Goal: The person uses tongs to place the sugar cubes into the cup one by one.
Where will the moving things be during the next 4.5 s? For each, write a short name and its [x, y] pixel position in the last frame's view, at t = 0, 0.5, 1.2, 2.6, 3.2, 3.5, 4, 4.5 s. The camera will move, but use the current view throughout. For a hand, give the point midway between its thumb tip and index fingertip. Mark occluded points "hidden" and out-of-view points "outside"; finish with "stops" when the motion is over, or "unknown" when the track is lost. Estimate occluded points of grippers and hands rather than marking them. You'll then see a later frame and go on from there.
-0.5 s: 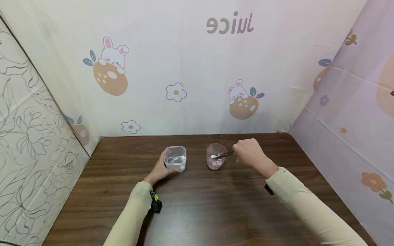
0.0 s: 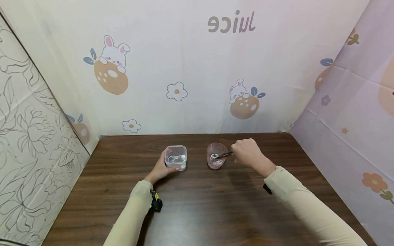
metal tongs: [225, 154] [226, 151] [219, 142] [185, 154] [180, 157] [178, 158] [179, 159] [183, 156]
right hand: [243, 156] [245, 152] [240, 144] [197, 146] [188, 149] [187, 151] [189, 153] [196, 150]

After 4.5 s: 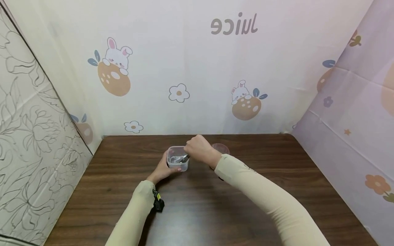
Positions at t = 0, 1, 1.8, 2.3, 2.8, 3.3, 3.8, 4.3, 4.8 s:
metal tongs: [186, 157] [190, 152] [211, 145] [229, 144] [233, 149] [229, 150] [229, 148] [223, 145] [207, 146]
white sugar cube: hidden [181, 156] [198, 148] [215, 146] [220, 152] [219, 154] [218, 155] [218, 155] hidden
right hand: [199, 152] [210, 152] [232, 144] [247, 144] [250, 150] [248, 153] [249, 152] [247, 149] [229, 147]

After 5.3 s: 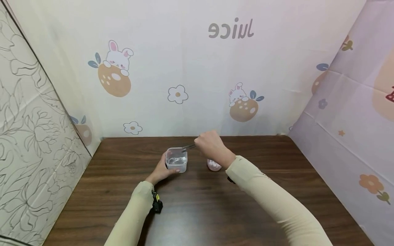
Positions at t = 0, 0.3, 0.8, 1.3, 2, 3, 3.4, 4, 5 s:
metal tongs: [190, 147] [184, 150] [182, 155] [179, 158] [178, 158] [184, 154] [185, 151] [194, 146] [227, 146]
white sugar cube: hidden hidden hidden hidden hidden [180, 156] [180, 154] [186, 149] [216, 148]
right hand: [210, 145] [202, 146] [196, 147] [192, 146] [190, 149] [198, 149] [203, 146] [216, 144] [249, 149]

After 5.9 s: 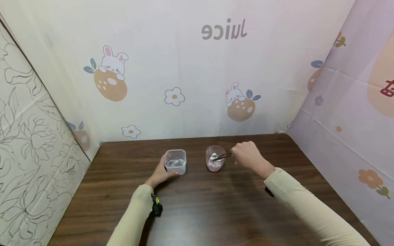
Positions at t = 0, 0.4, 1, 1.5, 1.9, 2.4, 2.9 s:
metal tongs: [224, 155] [224, 155] [226, 154] [219, 172] [212, 180] [209, 182] [208, 183]
right hand: [244, 158] [243, 157] [242, 154] [234, 173] [226, 180] [222, 182] [222, 187]

